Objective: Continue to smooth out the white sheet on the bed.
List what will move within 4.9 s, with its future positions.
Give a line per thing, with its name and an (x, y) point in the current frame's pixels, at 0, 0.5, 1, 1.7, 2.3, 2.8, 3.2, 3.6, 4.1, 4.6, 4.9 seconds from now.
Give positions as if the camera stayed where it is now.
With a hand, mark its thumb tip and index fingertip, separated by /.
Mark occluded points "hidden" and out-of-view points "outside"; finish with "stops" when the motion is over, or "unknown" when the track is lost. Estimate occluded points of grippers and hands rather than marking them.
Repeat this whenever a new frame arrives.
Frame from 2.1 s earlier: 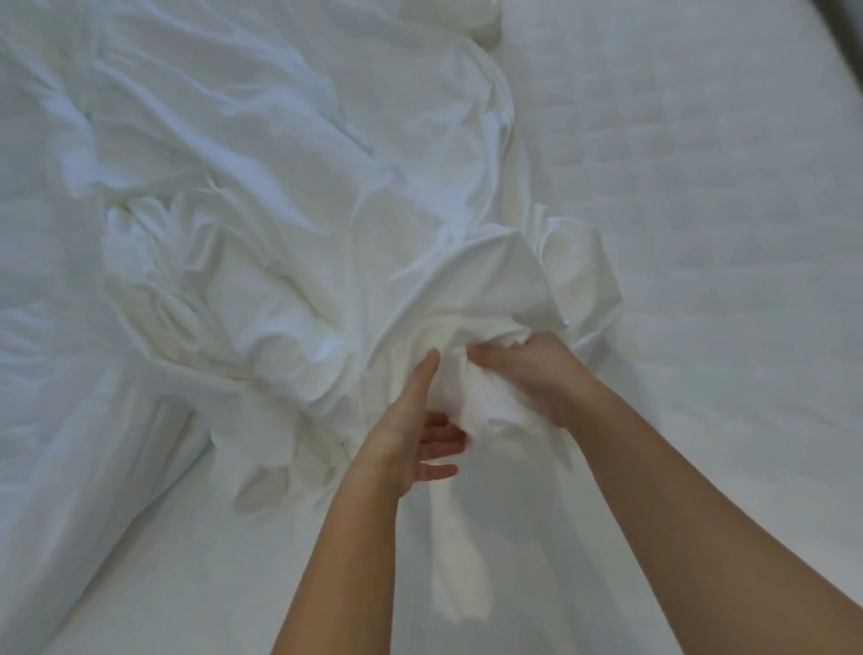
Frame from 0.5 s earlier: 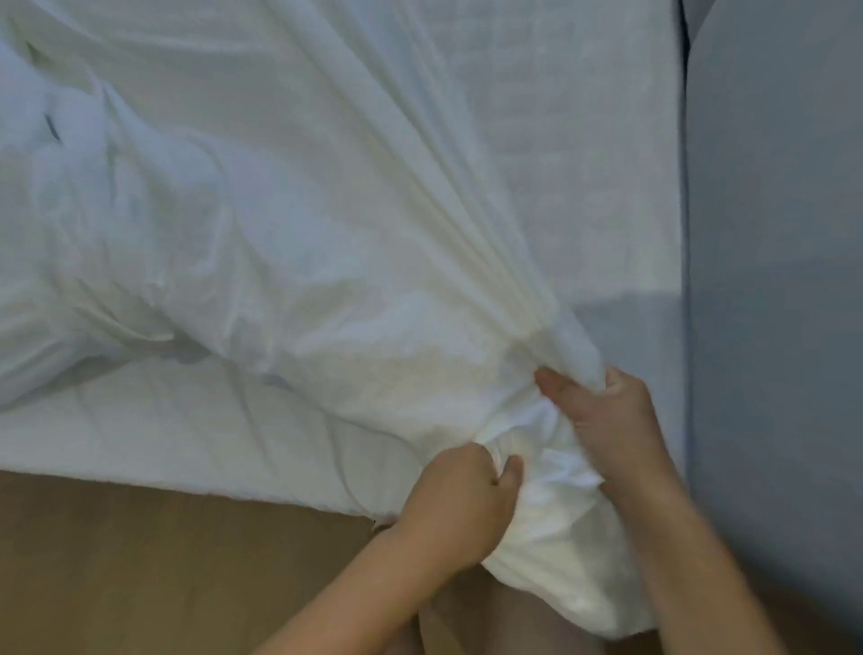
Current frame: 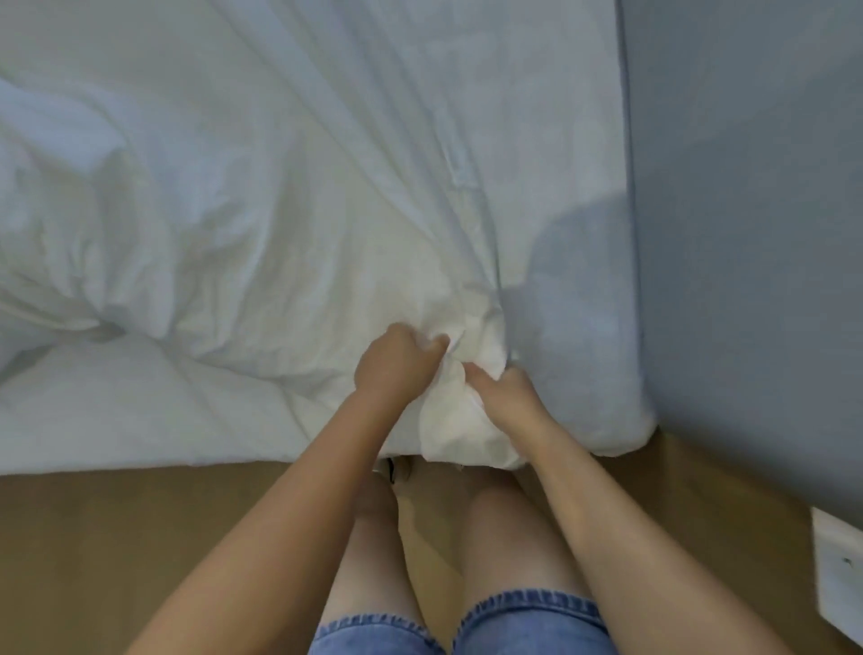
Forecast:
white sheet: (256, 203) (259, 198) (202, 202) outside outside outside outside outside outside outside outside
left hand: (442, 330)/(416, 352) (416, 369)/(387, 342) (335, 334)/(328, 366) outside (26, 239)/(31, 213) outside outside outside outside outside outside
right hand: (465, 357)/(470, 373) (469, 339)/(492, 347) (472, 341)/(508, 332) (29, 277)/(36, 209) (119, 279)/(114, 234) (89, 243)/(80, 206) (69, 243)/(37, 225) (3, 334)/outside outside outside outside

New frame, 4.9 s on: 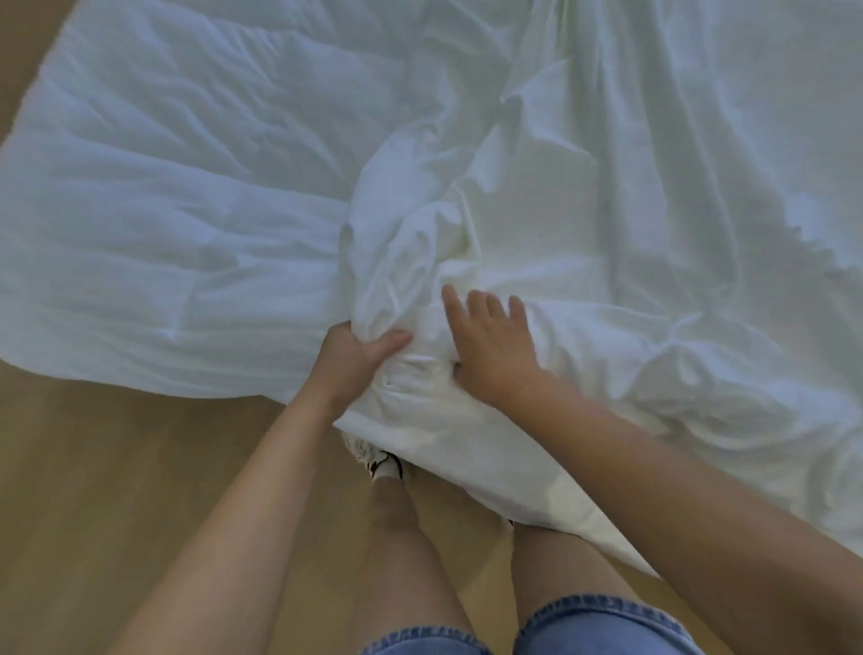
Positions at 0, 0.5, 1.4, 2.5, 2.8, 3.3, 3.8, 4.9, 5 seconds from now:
white sheet: (607, 230) (387, 170) (337, 212) (213, 165) (138, 139) (241, 176) (705, 70) stops
left hand: (408, 331)/(403, 319) (130, 248)/(124, 245) (183, 289)/(193, 283) outside/(32, 166) outside (7, 342)/outside outside outside outside
right hand: (465, 353)/(454, 290) (506, 315)/(505, 307) (269, 277)/(261, 272) (167, 324)/(185, 256) (192, 296)/(174, 278) (173, 357)/(209, 320) outside outside outside

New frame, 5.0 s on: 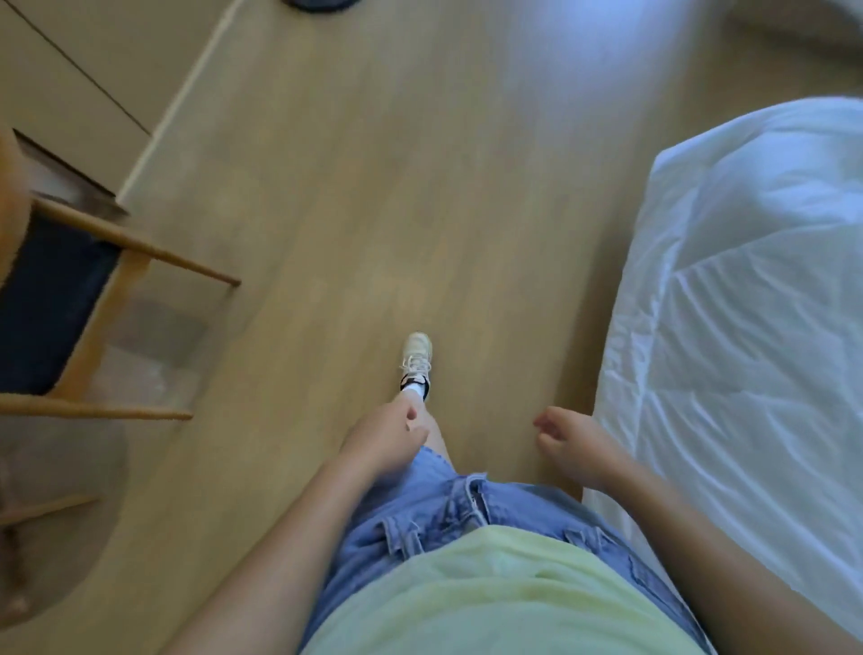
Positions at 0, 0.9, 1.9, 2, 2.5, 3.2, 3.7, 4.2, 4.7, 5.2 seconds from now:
left hand: (421, 426)/(414, 418) outside outside outside outside outside outside outside outside outside
right hand: (538, 431)/(532, 424) outside/(759, 13) outside outside outside outside outside outside outside outside

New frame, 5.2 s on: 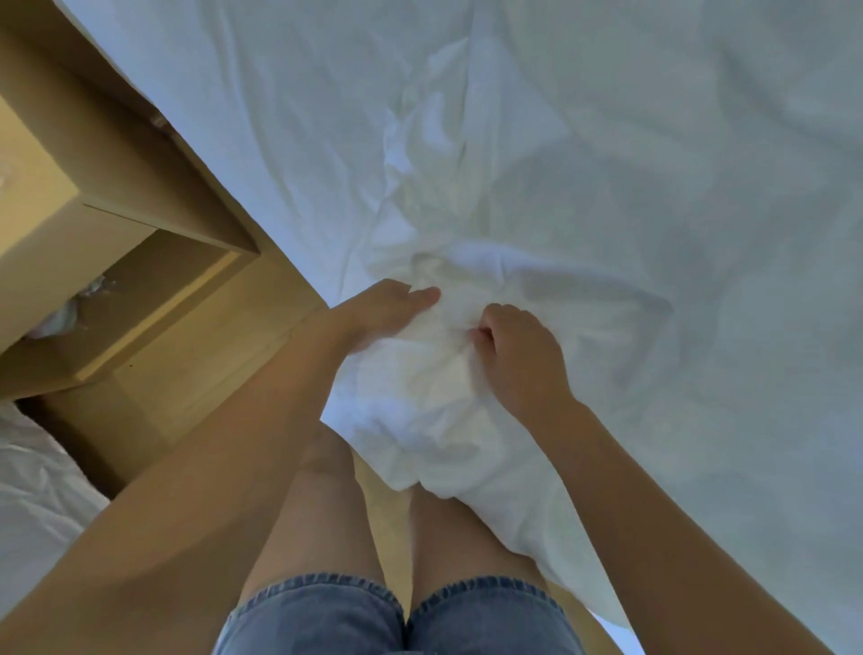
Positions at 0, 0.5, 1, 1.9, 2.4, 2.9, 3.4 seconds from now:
white sheet: (620, 297) (612, 257) (626, 232) (632, 211) (600, 204) (622, 217) (630, 243)
left hand: (438, 283)/(435, 308) (391, 142)/(396, 190) (408, 281)/(392, 318) (400, 235)/(395, 260) (365, 220)/(346, 227) unknown
right hand: (476, 322)/(485, 333) (434, 293)/(445, 288) (568, 274)/(585, 284) (510, 284)/(509, 282) (386, 315)/(415, 251) (415, 326)/(456, 285) (439, 330)/(441, 333)

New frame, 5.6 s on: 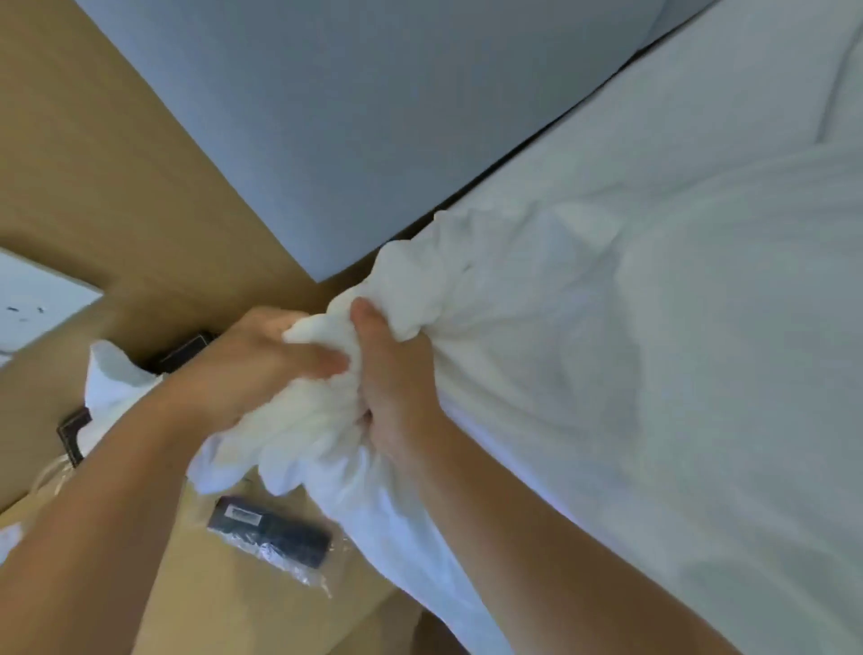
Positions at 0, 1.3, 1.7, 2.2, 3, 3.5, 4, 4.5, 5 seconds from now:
white sheet: (647, 378) (697, 366) (746, 372) outside outside outside outside outside outside
left hand: (349, 362)/(346, 361) (557, 309)/(534, 299) (584, 321)/(576, 329) (738, 268)/(728, 278) outside outside outside outside/(848, 249) outside
right hand: (352, 310)/(341, 314) (581, 397)/(599, 409) (706, 269)/(683, 300) (818, 313)/(828, 351) outside outside outside outside outside

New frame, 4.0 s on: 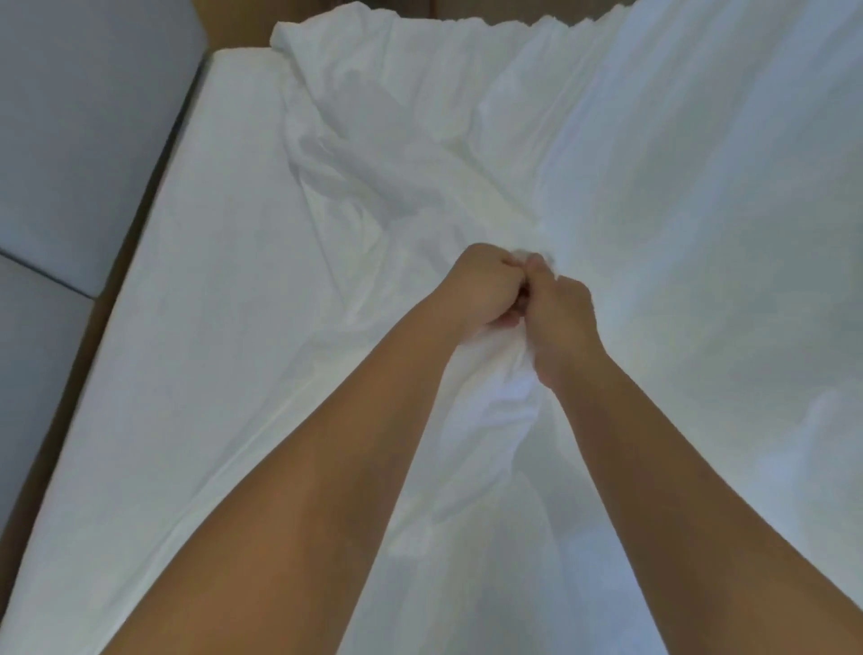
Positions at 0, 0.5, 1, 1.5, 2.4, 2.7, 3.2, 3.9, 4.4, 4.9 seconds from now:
white sheet: (593, 270) (570, 315) (481, 315) (395, 345) (223, 405) (255, 451) (140, 557) outside outside outside
left hand: (526, 276)/(540, 289) (413, 311)/(371, 346) (300, 308)/(277, 310) (291, 390)/(278, 385) (95, 492)/(91, 503) (94, 464)/(108, 475) outside outside outside outside
right hand: (537, 254)/(510, 271) (488, 355)/(506, 317) (347, 316)/(373, 338) (288, 336)/(318, 356) (224, 444)/(236, 448) (306, 369)/(324, 369) (67, 624)/(94, 555) outside outside outside

